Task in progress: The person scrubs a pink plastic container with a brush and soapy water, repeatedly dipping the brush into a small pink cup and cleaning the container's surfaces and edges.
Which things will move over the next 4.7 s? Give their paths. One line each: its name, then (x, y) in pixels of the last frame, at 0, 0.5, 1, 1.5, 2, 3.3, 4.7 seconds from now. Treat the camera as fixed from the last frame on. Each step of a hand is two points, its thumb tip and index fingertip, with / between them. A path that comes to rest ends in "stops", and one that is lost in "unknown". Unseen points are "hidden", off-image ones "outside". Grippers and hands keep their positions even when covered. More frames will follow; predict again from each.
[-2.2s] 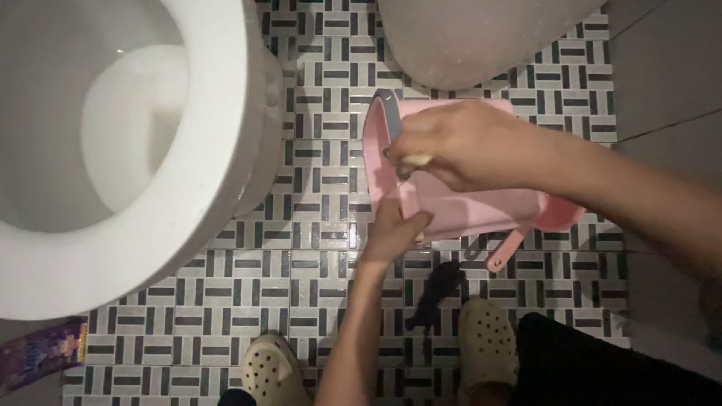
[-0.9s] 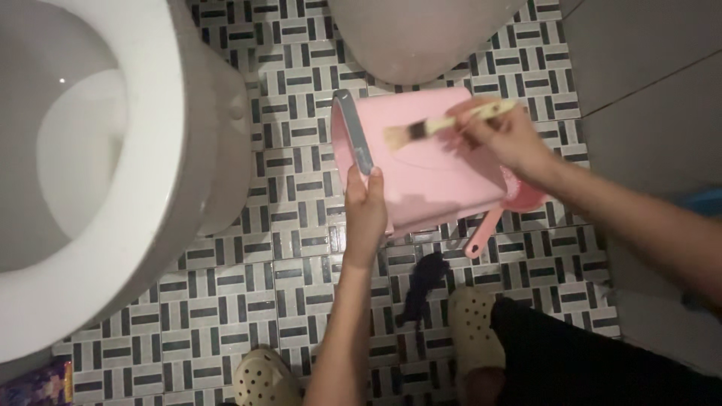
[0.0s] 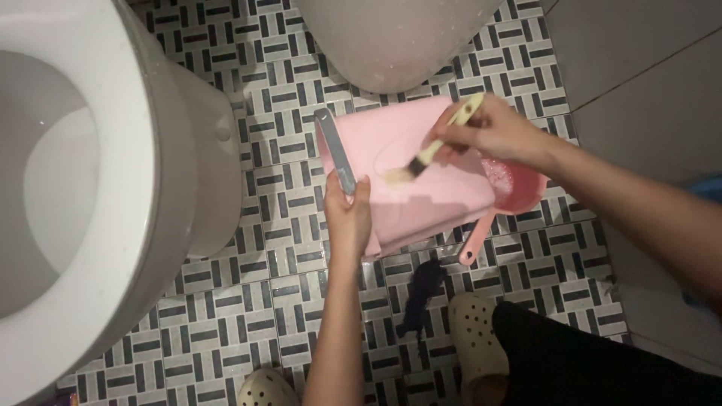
pink plastic bin with gray rim: (406, 175) (405, 172) (379, 179) (346, 148) (347, 150) (350, 153) (365, 155)
paintbrush with pale yellow handle: (434, 147) (448, 148) (458, 150) (466, 121) (465, 125) (434, 106) (403, 141)
left hand: (363, 178)/(352, 165) (362, 180)/(350, 165) (331, 191)/(308, 164) (304, 180)/(281, 161) (304, 178)/(281, 160) (310, 187)/(284, 168) (343, 202)/(319, 193)
right hand: (437, 132)/(428, 137) (452, 145)/(439, 145) (471, 143)/(460, 146) (481, 117)/(468, 114) (484, 119)/(471, 118) (453, 101)/(439, 100) (424, 138)/(406, 136)

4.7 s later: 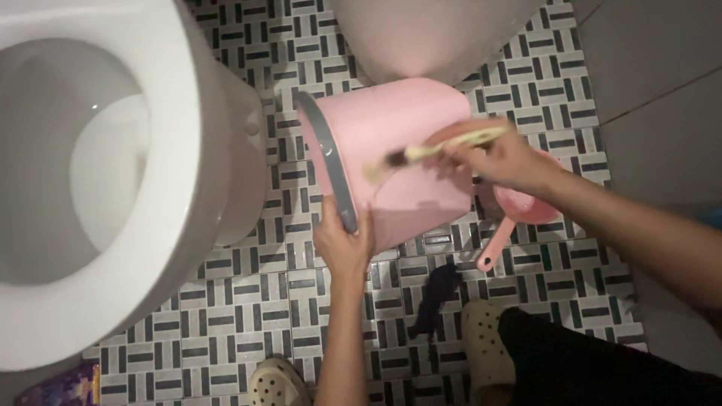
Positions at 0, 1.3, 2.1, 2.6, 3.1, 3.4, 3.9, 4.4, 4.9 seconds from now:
pink plastic bin with gray rim: (389, 161) (395, 184) (394, 181) (394, 180) (393, 179) (398, 181) (401, 184) (392, 149) (393, 163)
paintbrush with pale yellow handle: (429, 150) (443, 148) (417, 171) (425, 166) (439, 166) (459, 136) (484, 132) (428, 189) (401, 170)
left hand: (365, 206)/(342, 195) (333, 170)/(348, 167) (333, 179)/(357, 190) (337, 184)/(361, 195) (340, 179)/(364, 188) (346, 172)/(364, 190) (357, 185)/(371, 186) (377, 217)/(362, 168) (327, 179)/(344, 172)
right hand: (451, 148)/(432, 145) (459, 146)/(444, 145) (425, 166)/(407, 168) (431, 158)/(418, 163) (456, 161)/(439, 166) (480, 137)/(465, 139) (493, 112)/(485, 126) (430, 179)/(419, 184) (402, 162)/(391, 168)

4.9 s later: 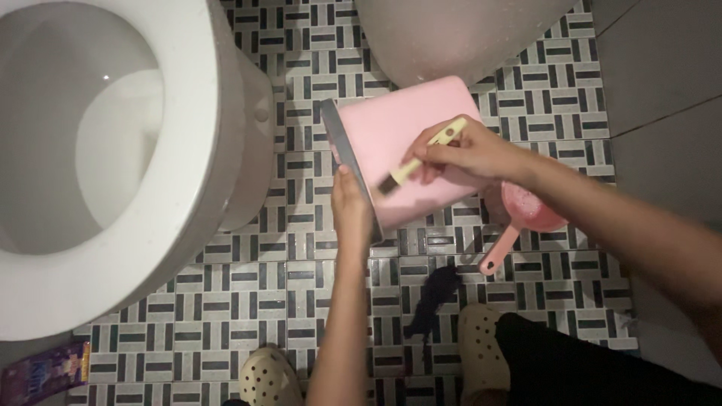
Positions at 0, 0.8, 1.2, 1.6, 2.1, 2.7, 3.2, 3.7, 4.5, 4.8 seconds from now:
paintbrush with pale yellow handle: (416, 162) (408, 120) (396, 102) (407, 101) (409, 107) (401, 106) (428, 101) (462, 117) (485, 150) (507, 121)
right hand: (418, 154)/(406, 160) (413, 100)/(402, 112) (407, 87)/(396, 96) (413, 85)/(405, 95) (412, 91)/(405, 100) (412, 100)/(402, 104) (435, 92)/(425, 98) (469, 102)/(458, 109) (492, 130)/(484, 142) (520, 107)/(510, 119)

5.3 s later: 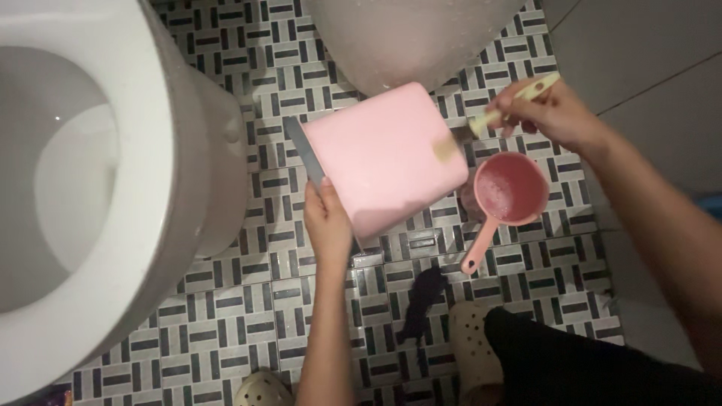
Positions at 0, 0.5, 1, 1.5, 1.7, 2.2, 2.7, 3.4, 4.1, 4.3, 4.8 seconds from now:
pink plastic bin with gray rim: (381, 161) (369, 157) (351, 160) (345, 160) (348, 160) stops
paintbrush with pale yellow handle: (493, 116) (520, 162) (516, 141) (451, 211) (457, 198) (461, 181) (459, 176) (455, 186) (460, 174) (457, 163) (458, 150)
left hand: (325, 180)/(332, 175) (331, 167)/(299, 152) (294, 156)/(280, 124) (366, 177)/(353, 142) (370, 179)/(359, 143) stops
right hand: (501, 103)/(493, 109) (519, 170)/(513, 169) (509, 144)/(507, 148) (454, 218)/(439, 211) (458, 202)/(443, 195) (471, 176)/(454, 178) (464, 180)/(450, 176) (458, 190)/(446, 184) (457, 177)/(445, 173) (454, 166)/(445, 167) (456, 144)/(447, 150)

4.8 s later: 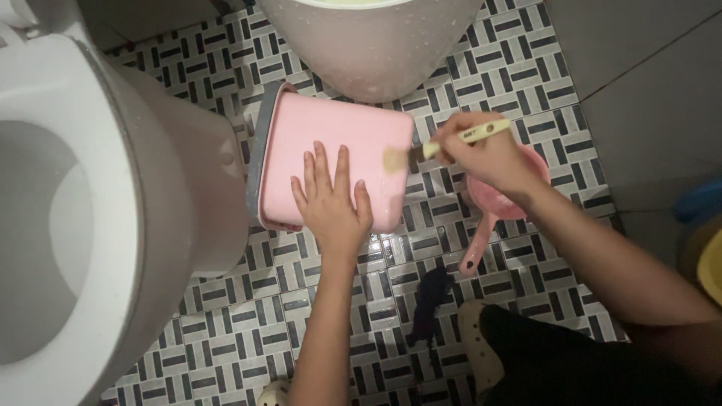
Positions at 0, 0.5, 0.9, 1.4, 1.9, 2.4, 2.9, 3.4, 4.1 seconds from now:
pink plastic bin with gray rim: (333, 161) (332, 162) (330, 162) (331, 162) (330, 162) (329, 162) (330, 163) (332, 159) (348, 176)
paintbrush with pale yellow handle: (444, 143) (447, 134) (438, 130) (453, 140) (448, 134) (455, 131) (440, 168) (427, 189) (393, 211)
right hand: (442, 137)/(433, 144) (443, 126)/(436, 135) (434, 125)/(432, 133) (450, 151)/(440, 145) (446, 147)/(437, 145) (452, 147)/(444, 146) (440, 185)/(433, 183) (428, 203)/(421, 203) (399, 217)/(391, 221)

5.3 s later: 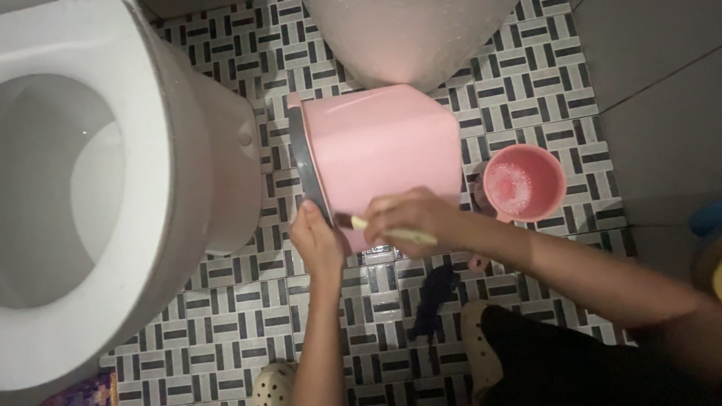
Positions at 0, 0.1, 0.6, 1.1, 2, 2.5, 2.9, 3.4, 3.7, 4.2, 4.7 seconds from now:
pink plastic bin with gray rim: (381, 166) (383, 168) (383, 204) (375, 153) (388, 162) (398, 154) (393, 152) (394, 188) (394, 179) stops
paintbrush with pale yellow handle: (380, 229) (386, 215) (455, 173) (566, 130) (421, 175) (410, 180) (403, 181) (388, 175) (396, 177) (396, 174) (372, 205)
left hand: (307, 200)/(329, 211) (314, 199)/(330, 210) (273, 194)/(304, 200) (316, 204)/(312, 207) (328, 166)/(333, 167) (346, 148)/(353, 155) (340, 159)/(326, 147) (339, 235)/(321, 194) (342, 234)/(318, 170) (343, 242)/(322, 174) (346, 249)/(320, 171)
right hand: (389, 227)/(375, 234) (384, 226)/(373, 230) (465, 182)/(445, 183) (569, 113)/(555, 118) (422, 173)/(414, 173) (407, 178)/(397, 174) (404, 176)/(397, 177) (391, 174)/(384, 176) (399, 161)/(391, 167) (396, 166)/(387, 170) (371, 199)/(366, 203)

